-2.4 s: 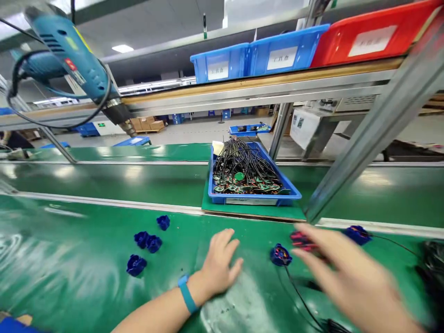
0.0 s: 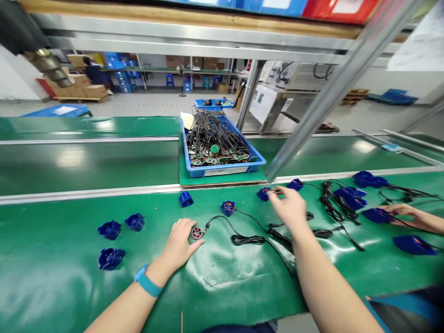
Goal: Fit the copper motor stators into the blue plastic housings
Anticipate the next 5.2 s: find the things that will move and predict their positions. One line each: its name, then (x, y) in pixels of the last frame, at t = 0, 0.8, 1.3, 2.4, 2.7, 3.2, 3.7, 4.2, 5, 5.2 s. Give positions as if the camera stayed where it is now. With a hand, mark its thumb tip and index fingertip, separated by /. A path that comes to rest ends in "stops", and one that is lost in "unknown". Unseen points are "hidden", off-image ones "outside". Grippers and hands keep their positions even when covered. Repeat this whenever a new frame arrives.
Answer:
red and copper stator with black cable: (197, 232) (182, 225) (182, 226) (196, 222) (196, 216) (196, 218) (192, 222) (191, 224) (191, 226) (192, 228)
copper stator with black cable: (249, 224) (221, 249) (218, 266) stops
blue plastic housing: (186, 199) (186, 199) (178, 203) (180, 218) (181, 222) (187, 219) (188, 224) (190, 224) (190, 226) (191, 228)
left hand: (201, 239)/(197, 224) (188, 230)/(182, 215) (182, 207)/(178, 200) (181, 224)/(177, 207) (180, 230)/(180, 207) (192, 227)/(187, 211) (189, 232)/(191, 216) (190, 233)/(189, 215) stops
right hand: (271, 191)/(277, 188) (219, 259)/(219, 247) (181, 232)/(187, 225) (195, 227)/(194, 219) (197, 223)/(193, 212) (196, 222)/(192, 212) (193, 228)/(188, 220) (193, 226)/(190, 215) (195, 241)/(191, 224) (193, 242)/(190, 225)

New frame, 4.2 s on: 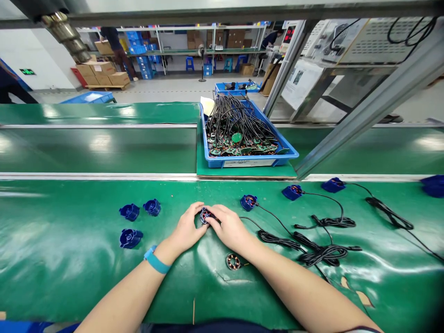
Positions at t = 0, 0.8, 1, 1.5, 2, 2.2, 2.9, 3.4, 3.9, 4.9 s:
red and copper stator with black cable: (206, 216) (206, 217) (207, 219) (205, 216) (212, 223) (211, 223) (211, 225) (211, 224) (218, 220) hidden
copper stator with black cable: (233, 262) (233, 262) (233, 262) (233, 262) (233, 262) (233, 262) (233, 262) (233, 262) (233, 262) (232, 224)
blue plastic housing: (205, 216) (205, 217) (206, 219) (205, 217) (211, 224) (211, 223) (211, 226) (210, 226) (218, 220) hidden
blue plastic housing: (152, 207) (152, 207) (152, 207) (152, 207) (152, 207) (152, 207) (152, 207) (152, 207) (152, 207) (204, 219)
left hand: (205, 224)/(204, 206) (205, 225)/(205, 210) (205, 227)/(205, 209) (208, 226)/(204, 210) (208, 231)/(213, 218) (211, 231)/(214, 219) (215, 233)/(214, 223) (215, 235)/(211, 221) (220, 234)/(218, 215) (210, 227)/(208, 210)
right hand: (208, 218)/(206, 206) (210, 234)/(206, 216) (208, 234)/(205, 216) (223, 221)/(221, 219) (220, 217)/(227, 229) (216, 220)/(220, 233) (211, 225)/(220, 236) (211, 224)/(222, 232) (221, 216)/(223, 218) (223, 233)/(223, 221)

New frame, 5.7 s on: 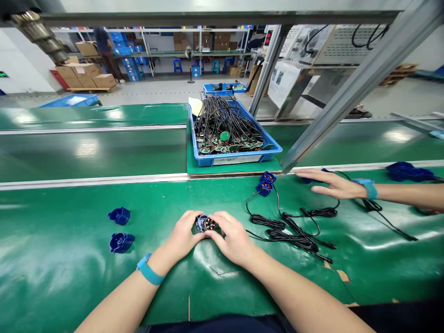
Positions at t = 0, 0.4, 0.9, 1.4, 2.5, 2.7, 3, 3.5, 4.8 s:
blue plastic housing: (201, 223) (204, 225) (207, 225) (203, 218) (210, 231) (209, 230) (210, 230) (211, 229) (205, 222)
left hand: (207, 232)/(204, 214) (208, 234)/(206, 213) (208, 234)/(208, 217) (207, 226)/(207, 215) (212, 238)/(214, 227) (212, 237)/(212, 225) (215, 240)/(213, 224) (216, 240)/(212, 225) (210, 233)/(205, 218)
right hand: (210, 232)/(207, 219) (209, 232)/(205, 217) (208, 229)/(207, 219) (219, 221)/(219, 214) (221, 227)/(218, 228) (218, 234)/(217, 239) (220, 233)/(214, 229) (218, 233)/(215, 232) (215, 238)/(212, 228)

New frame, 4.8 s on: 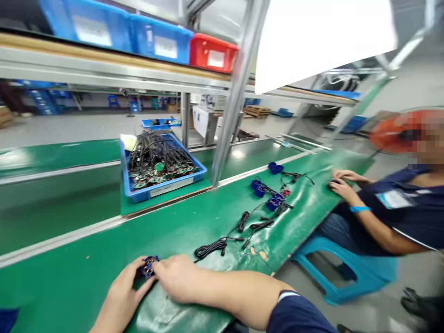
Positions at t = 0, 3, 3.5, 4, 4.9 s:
red and copper stator with black cable: hidden hidden hidden (312, 145) (159, 256)
blue plastic housing: hidden hidden hidden (114, 294) (131, 265)
right hand: (162, 281)/(157, 271) (293, 191)/(298, 190) (292, 182)/(298, 184) (298, 149)/(312, 138) (157, 263)/(151, 252)

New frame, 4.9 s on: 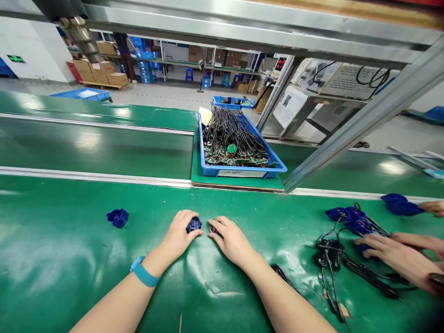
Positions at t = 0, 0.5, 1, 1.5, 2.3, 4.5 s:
red and copper stator with black cable: (214, 228) (217, 228) (213, 234) (211, 237) (208, 238) (214, 242)
blue plastic housing: (194, 224) (196, 223) (203, 233) (204, 236) (206, 239) hidden
left hand: (200, 230)/(198, 217) (201, 230)/(201, 215) (204, 242)/(206, 220) (204, 243)/(207, 220) (206, 246)/(208, 216) unknown
right hand: (211, 233)/(207, 221) (214, 234)/(212, 222) (210, 241)/(207, 230) (209, 242)/(204, 227) (215, 240)/(210, 234) (209, 251)/(212, 239)

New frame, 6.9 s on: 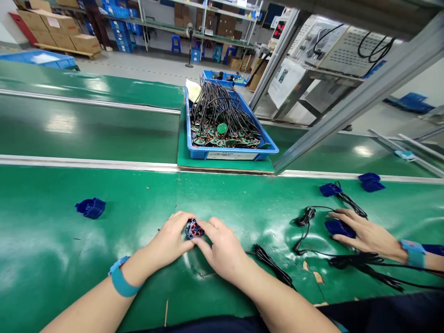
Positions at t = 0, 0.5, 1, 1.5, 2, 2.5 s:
left hand: (193, 236)/(197, 222) (194, 238)/(198, 223) (193, 238)/(198, 222) (193, 233)/(195, 218) (196, 231)/(192, 212) (197, 228)/(197, 218)
right hand: (197, 237)/(196, 223) (197, 236)/(198, 227) (196, 237)/(194, 223) (196, 230)/(195, 220) (193, 232)/(201, 218) (210, 220)/(212, 223)

